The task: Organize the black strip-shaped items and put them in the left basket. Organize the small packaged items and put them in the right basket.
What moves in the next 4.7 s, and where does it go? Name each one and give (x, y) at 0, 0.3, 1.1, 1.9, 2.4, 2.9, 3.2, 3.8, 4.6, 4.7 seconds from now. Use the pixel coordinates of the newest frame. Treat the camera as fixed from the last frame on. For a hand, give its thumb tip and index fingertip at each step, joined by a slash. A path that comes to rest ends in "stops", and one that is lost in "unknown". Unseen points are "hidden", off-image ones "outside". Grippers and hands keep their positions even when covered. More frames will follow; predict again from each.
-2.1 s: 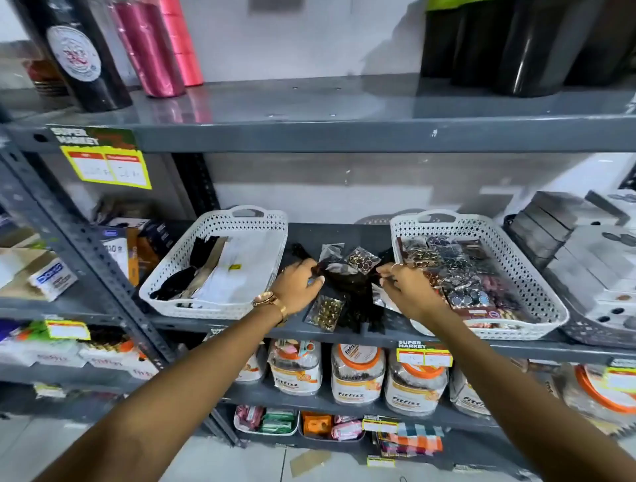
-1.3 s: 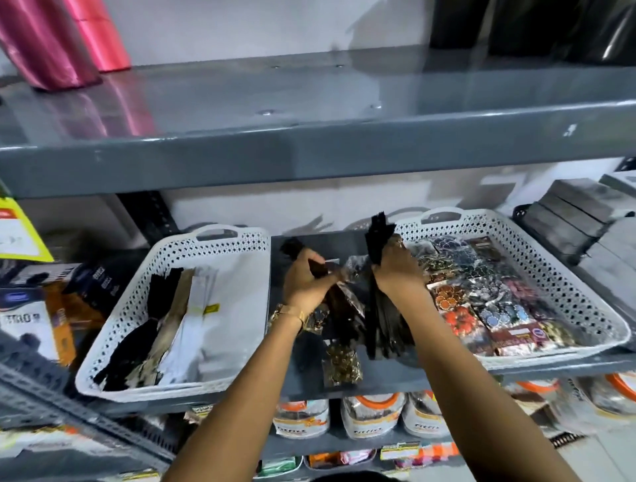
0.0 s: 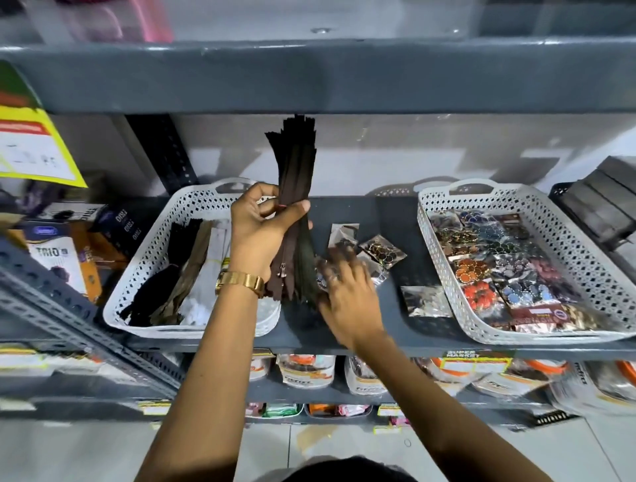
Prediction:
brown zipper bundle: (288, 219) (295, 235) (326, 273) (304, 272) (309, 257) stops
black zipper bundle: (305, 234) (323, 235) (352, 267) (344, 283) (435, 231) stops
packet of gold buttons: hidden hidden hidden (379, 287) (389, 285) (424, 261) (518, 244) (547, 296) stops
packet of light blue buttons: hidden hidden hidden hidden (376, 254) (375, 246) (467, 235) (495, 300) stops
packet of dark blue buttons: (344, 236) (344, 236) (344, 236) (344, 236) (344, 236) (344, 236) (344, 236) (344, 236) (383, 218) (389, 219)
left hand: (308, 208)/(294, 199) (312, 220)/(301, 209) (341, 249)/(328, 241) (333, 268)/(325, 237) (371, 256)/(367, 238) (379, 244)/(372, 233) (466, 235)/(461, 223) (475, 265)/(463, 253) (395, 231)/(381, 219) (378, 219)/(372, 207)
right hand: (315, 287)/(318, 264) (310, 283)/(316, 255) (360, 248)/(367, 233) (385, 270)/(378, 260) (397, 287)/(399, 269) (419, 265)/(426, 238) (524, 243)/(517, 228) (520, 262)/(530, 257) (402, 274)/(402, 252) (412, 276)/(406, 251)

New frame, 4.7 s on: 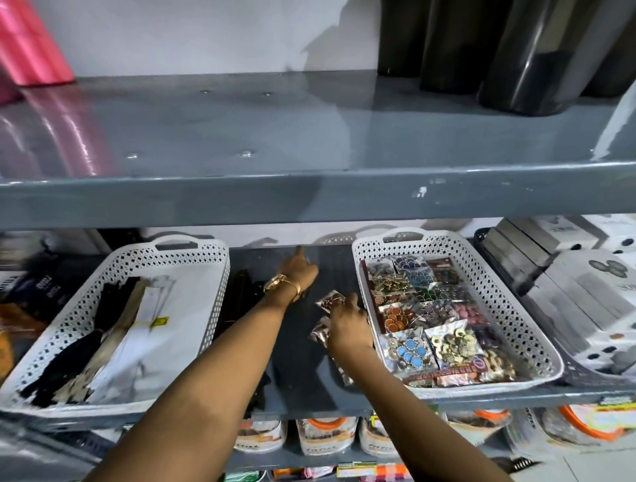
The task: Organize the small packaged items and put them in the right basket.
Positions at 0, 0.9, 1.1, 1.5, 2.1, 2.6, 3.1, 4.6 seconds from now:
black zipper bundle: (255, 296) (255, 296) (255, 296) (255, 296) (255, 296) (255, 296) (255, 296) (244, 309)
packet of dark gold-rimmed buttons: (331, 302) (331, 302) (331, 302) (331, 302) (344, 307) (310, 306) (366, 251) (380, 300)
clear packet of silvery buttons: (345, 375) (345, 375) (345, 375) (345, 375) (338, 359) (332, 345) (443, 252) hidden
packet of dark blue buttons: (325, 269) (363, 276) (398, 300) (396, 314) (395, 319) stops
packet of pink buttons: (323, 332) (432, 275) (435, 309) stops
left hand: (311, 270)/(308, 258) (371, 269)/(369, 260) (407, 296)/(400, 281) (407, 307)/(397, 289) (344, 308)/(327, 285) (312, 302)/(305, 295) (365, 249)/(364, 240) (257, 333)/(245, 307)
right hand: (341, 329)/(336, 303) (430, 272)/(424, 260) (449, 301)/(438, 297) (469, 304)/(442, 303) (341, 373)/(342, 345) (327, 344)/(326, 327) (435, 255)/(425, 249) (282, 317)/(283, 314)

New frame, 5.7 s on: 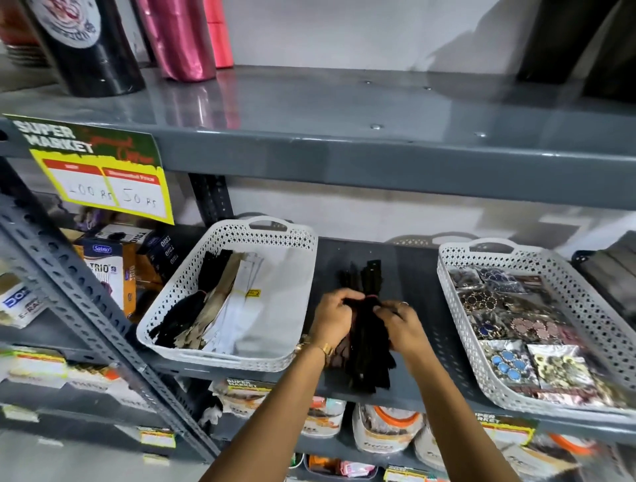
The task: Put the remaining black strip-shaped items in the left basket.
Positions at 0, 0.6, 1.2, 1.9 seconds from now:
brown zipper bundle: (350, 318) (237, 297) (258, 281) (254, 295)
black zipper bundle: (371, 326) (259, 289) (278, 279) (282, 289)
left hand: (342, 311)/(359, 295) (251, 305)/(268, 283) (253, 321)/(279, 293) (224, 322)/(260, 283)
right hand: (375, 304)/(369, 305) (268, 297)/(281, 266) (274, 324)/(284, 290) (279, 321)/(281, 303)

